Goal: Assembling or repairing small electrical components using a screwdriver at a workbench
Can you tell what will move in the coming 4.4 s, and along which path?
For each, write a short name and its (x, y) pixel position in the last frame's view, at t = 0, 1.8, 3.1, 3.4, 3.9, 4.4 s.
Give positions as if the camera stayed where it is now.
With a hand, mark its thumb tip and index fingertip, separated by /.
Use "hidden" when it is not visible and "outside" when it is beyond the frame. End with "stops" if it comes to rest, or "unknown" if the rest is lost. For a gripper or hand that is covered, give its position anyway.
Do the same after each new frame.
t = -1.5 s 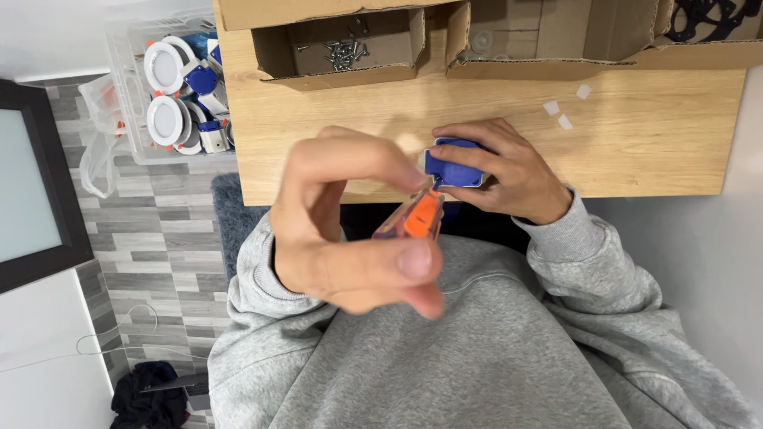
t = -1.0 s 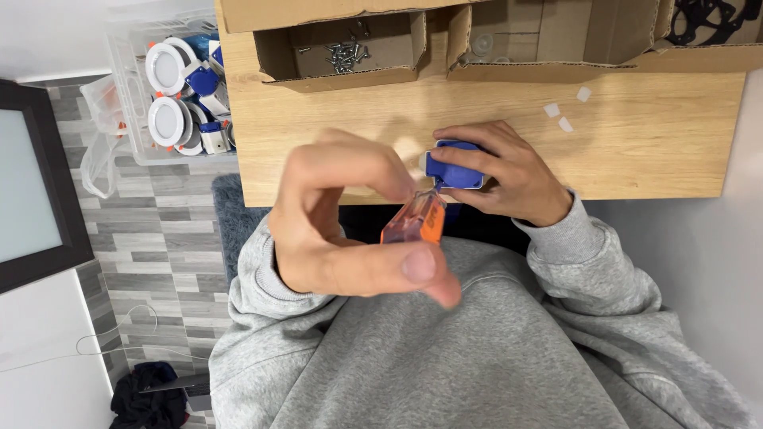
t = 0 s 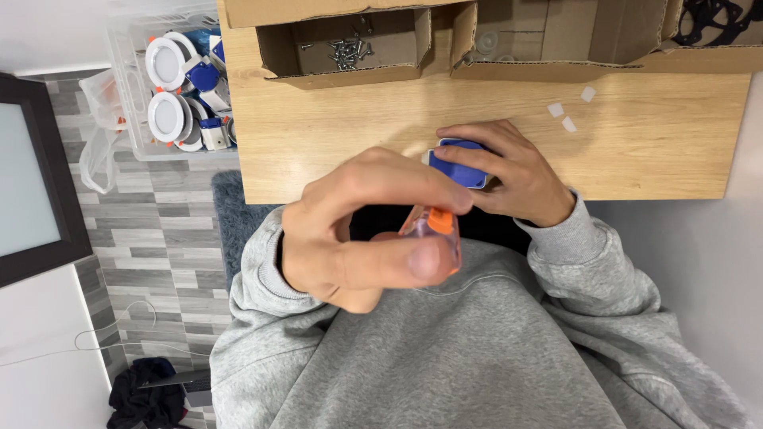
orange-handled screwdriver: (434, 231) (202, 148) (230, 215) (330, 243) (336, 231) (337, 225)
small silver screw: hidden hidden (431, 107) (507, 187) (506, 206) (508, 214)
left hand: (413, 240)/(445, 256) (234, 157)/(18, 175) (244, 242)/(19, 334) (323, 269)/(170, 294) (319, 251)/(204, 246) (312, 244)/(200, 231)
right hand: (441, 183)/(439, 153) (440, 187)/(447, 143) (458, 194)/(469, 134) (493, 193)/(522, 163) (499, 193)/(508, 193) (507, 214)/(517, 208)

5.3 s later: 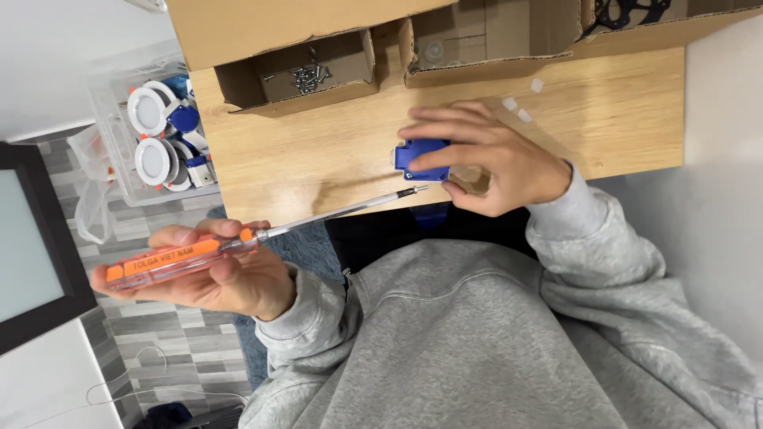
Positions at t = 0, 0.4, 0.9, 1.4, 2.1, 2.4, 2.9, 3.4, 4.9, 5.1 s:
orange-handled screwdriver: (244, 241) (233, 244) (295, 218) (350, 203) (349, 168) (374, 171) (377, 190) (371, 182) (391, 180) (377, 181)
blue and white lidded socket: (423, 160) (431, 151) stops
small silver screw: (422, 188) (409, 192) (417, 166) (416, 160) (409, 146) (404, 154) (396, 155) hidden hidden hidden
left hand: (209, 259)/(100, 279) (208, 265)/(87, 285) (311, 242)/(163, 264) (364, 213)/(315, 209) (363, 196)/(364, 190) (396, 274)/(383, 190) (373, 281)/(402, 213) (356, 218)/(394, 202) (385, 220)/(408, 206) (406, 197)/(403, 198)
right hand: (439, 185)/(413, 167) (425, 184)/(417, 140) (421, 197)/(429, 123) (420, 193)/(427, 125) (418, 186)/(425, 123) (420, 189)/(426, 123) (419, 188)/(424, 121) (420, 186)/(425, 121) stops

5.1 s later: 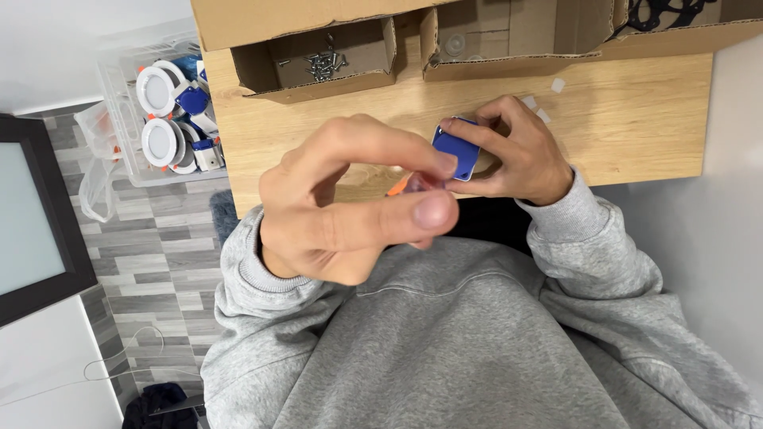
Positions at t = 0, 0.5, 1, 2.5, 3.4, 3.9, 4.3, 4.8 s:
orange-handled screwdriver: (415, 185) (418, 180) (415, 169) (432, 183) (434, 191) (433, 175) (427, 215) (425, 165)
blue and white lidded socket: (457, 150) (457, 150) (463, 147) (462, 141) (468, 151) (461, 152) (471, 147) (467, 125)
left hand: (441, 202)/(445, 206) (437, 203)/(443, 201) (416, 176)/(442, 177) (423, 186)/(464, 204) (397, 183)/(449, 143) (457, 196)/(462, 190) (409, 227)/(462, 174) (405, 175)/(465, 179)
right hand: (439, 180)/(448, 121) (439, 183)/(448, 122) (439, 180)/(448, 122) (441, 170)/(447, 123) (440, 192)/(453, 127) (444, 170)/(448, 123) stops

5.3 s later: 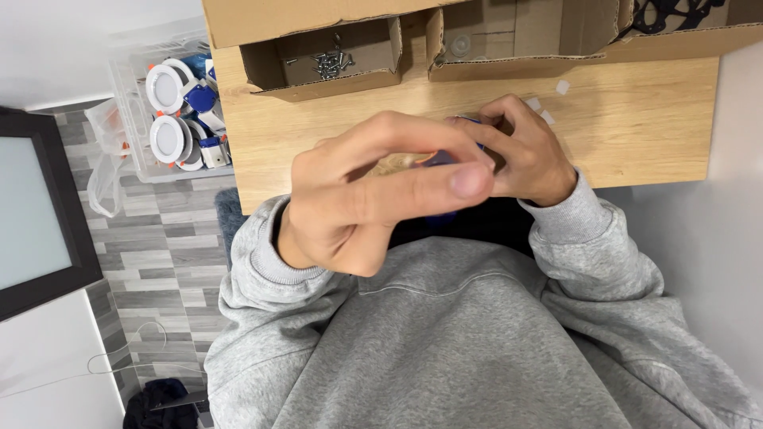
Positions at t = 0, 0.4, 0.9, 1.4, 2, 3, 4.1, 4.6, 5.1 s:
orange-handled screwdriver: (436, 160) (442, 197) (433, 204) (440, 196) (430, 178) (443, 206) (207, 101) (261, 59) (227, 133)
blue and white lidded socket: (470, 124) (476, 147) (467, 152) (462, 154) (460, 154) (462, 153) (459, 145) stops
left hand: (414, 160)/(471, 177) (440, 187)/(461, 157) (454, 216)/(460, 155) (446, 201)/(451, 175) (405, 163)/(442, 161) (457, 211)/(450, 171) (247, 112)/(52, 152) (296, 69)/(195, 62) (259, 141)/(77, 214)
right hand: (455, 164)/(455, 121) (445, 183)/(454, 122) (444, 173)/(454, 121) (443, 178)/(451, 124) (442, 184)/(453, 126) (445, 175)/(451, 125) (460, 170)/(448, 122) (449, 164)/(447, 113) (449, 170)/(448, 115)

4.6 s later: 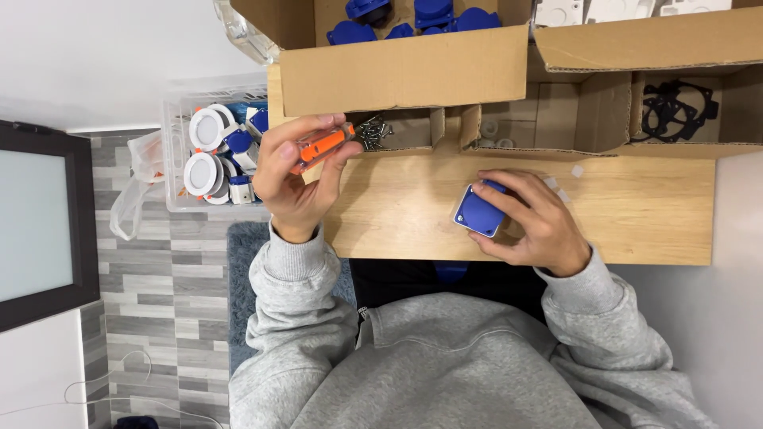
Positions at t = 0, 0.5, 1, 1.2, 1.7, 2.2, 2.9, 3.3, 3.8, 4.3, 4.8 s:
orange-handled screwdriver: (334, 139) (305, 199) (305, 295) (353, 297) (369, 289) (359, 285) (359, 280) (373, 278) (387, 274) (359, 276) (348, 293)
small silver screw: hidden (406, 137) (469, 244) (498, 275) (503, 276) (506, 276) (502, 281) (507, 274) (521, 271) (492, 280) (458, 291)
left hand: (356, 145)/(289, 142) (323, 204)/(187, 260) (308, 319)/(169, 345) (351, 319)/(223, 315) (361, 306)/(260, 285) (339, 304)/(239, 286) (339, 297)/(244, 276) (364, 295)/(270, 271) (386, 285)/(291, 252) (352, 287)/(261, 268) (360, 300)/(228, 302)
right hand: (473, 230)/(475, 188) (473, 236)/(476, 190) (517, 234)/(516, 207) (493, 272)/(509, 241) (492, 271)/(490, 272) (516, 279)/(514, 274) (507, 281)/(510, 275) (507, 271)/(511, 266) (517, 264)/(518, 255) (513, 272)/(540, 227) (492, 256)/(470, 205)

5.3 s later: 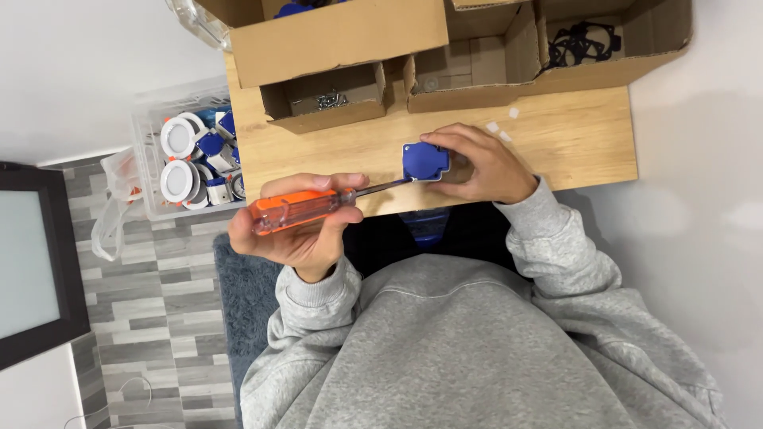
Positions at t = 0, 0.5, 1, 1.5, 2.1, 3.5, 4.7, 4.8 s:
orange-handled screwdriver: (334, 200) (340, 183) (362, 170) (358, 160) stops
small silver screw: (410, 179) (402, 174) (398, 169) (396, 165) (392, 164) (392, 166) (389, 171) (388, 171)
left hand: (353, 209)/(230, 217) (364, 203)/(260, 181) (357, 194)/(342, 158) (356, 182)/(324, 138) (361, 193)/(329, 144) (375, 186)/(327, 133) (373, 166)/(335, 130) (353, 168)/(332, 126)

